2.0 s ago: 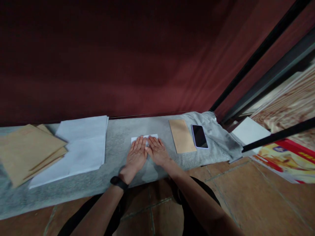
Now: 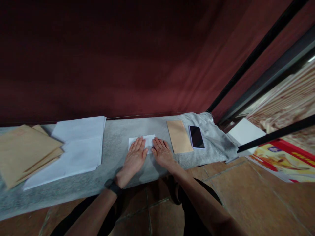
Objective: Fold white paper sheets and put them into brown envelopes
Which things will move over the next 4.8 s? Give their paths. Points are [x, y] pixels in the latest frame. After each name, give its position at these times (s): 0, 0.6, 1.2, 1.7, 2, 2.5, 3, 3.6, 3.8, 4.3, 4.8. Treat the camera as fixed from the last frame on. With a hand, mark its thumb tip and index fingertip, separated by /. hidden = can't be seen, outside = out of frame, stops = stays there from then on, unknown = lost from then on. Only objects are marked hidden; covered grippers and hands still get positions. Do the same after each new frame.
left hand: [146, 150]/[143, 140] [157, 161]/[157, 149] [158, 167]/[159, 153] [147, 155]/[147, 144] [145, 153]/[141, 143] [137, 147]/[131, 138] [152, 159]/[154, 148] [140, 150]/[137, 141] [149, 150]/[150, 142] [154, 146]/[157, 139] [154, 145]/[155, 138]
right hand: [153, 150]/[153, 141] [157, 145]/[154, 140] [156, 142]/[154, 136] [149, 149]/[148, 141] [148, 154]/[149, 143] [147, 165]/[152, 150] [151, 162]/[154, 150] [153, 156]/[154, 147] [149, 156]/[150, 146] [144, 167]/[147, 154] [145, 168]/[146, 156]

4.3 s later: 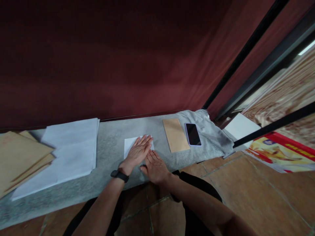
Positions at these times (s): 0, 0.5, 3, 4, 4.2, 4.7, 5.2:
left hand: [150, 146]/[153, 139] [150, 145]/[151, 138] [133, 144]/[130, 145] [135, 148]/[127, 133] [133, 148]/[130, 134] [148, 156]/[147, 145] [142, 153]/[137, 143]
right hand: [140, 168]/[143, 155] [142, 169]/[143, 156] [139, 163]/[142, 147] [154, 141]/[153, 139] [156, 146]/[156, 138] [150, 146]/[151, 139] [148, 151]/[152, 140]

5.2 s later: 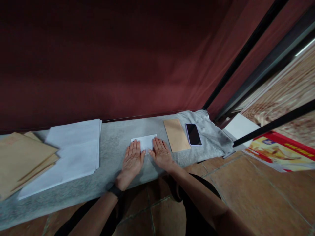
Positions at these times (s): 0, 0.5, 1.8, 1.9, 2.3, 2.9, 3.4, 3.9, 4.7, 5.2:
left hand: [143, 153]/[139, 143] [147, 149]/[146, 139] [145, 151]/[142, 140] [145, 151]/[142, 140] [146, 151]/[143, 141] [145, 151]/[141, 141] [145, 151]/[142, 141] [144, 150]/[142, 140] [147, 153]/[147, 143] [146, 155]/[145, 144]
right hand: [150, 151]/[153, 140] [150, 144]/[152, 137] [147, 151]/[148, 142] [145, 155]/[147, 144] [148, 158]/[150, 146] [152, 156]/[158, 145] [152, 149]/[154, 141] [148, 147]/[150, 138] [148, 146]/[148, 137] [148, 152]/[148, 142]

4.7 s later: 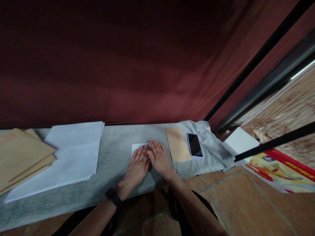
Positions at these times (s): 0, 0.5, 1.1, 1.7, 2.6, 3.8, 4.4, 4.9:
left hand: [147, 161]/[148, 150] [145, 162]/[146, 151] [142, 160]/[141, 149] [135, 156]/[132, 146] [156, 175]/[153, 160] [146, 162]/[148, 149] [147, 161]/[148, 149] [141, 156]/[136, 147]
right hand: [149, 153]/[150, 144] [148, 160]/[149, 149] [148, 172]/[147, 160] [154, 172]/[154, 157] [150, 165]/[149, 154] [147, 164]/[148, 152] [149, 163]/[150, 151] [152, 160]/[157, 148]

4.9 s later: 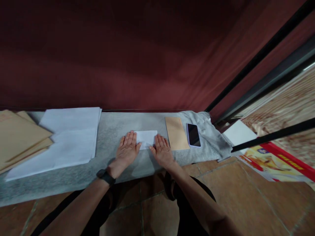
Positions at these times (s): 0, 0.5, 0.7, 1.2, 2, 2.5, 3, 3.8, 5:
left hand: [139, 144]/[135, 134] [145, 146]/[148, 135] [144, 144]/[146, 134] [141, 142]/[135, 132] [143, 151]/[144, 140] [140, 148]/[136, 137] [146, 155]/[149, 143] [143, 148]/[141, 137] [150, 157]/[152, 147]
right hand: [150, 147]/[155, 136] [145, 142]/[147, 134] [145, 140]/[148, 133] [148, 141]/[154, 131] [144, 151]/[148, 139] [149, 150]/[155, 138] [145, 153]/[148, 141] [149, 150]/[154, 138] [146, 144]/[146, 137]

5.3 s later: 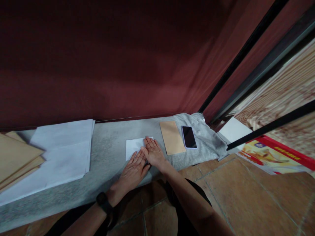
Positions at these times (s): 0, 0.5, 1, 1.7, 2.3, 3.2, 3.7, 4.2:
left hand: [148, 167]/[148, 155] [138, 153]/[133, 143] [136, 152]/[134, 143] [138, 154]/[133, 142] [130, 155]/[129, 144] [145, 162]/[145, 150] [141, 157]/[140, 145] [147, 160]/[146, 149]
right hand: [142, 148]/[144, 140] [144, 150]/[149, 139] [136, 162]/[138, 150] [142, 169]/[143, 154] [149, 166]/[151, 151] [151, 163]/[152, 151] [148, 158]/[151, 147] [145, 152]/[149, 143]

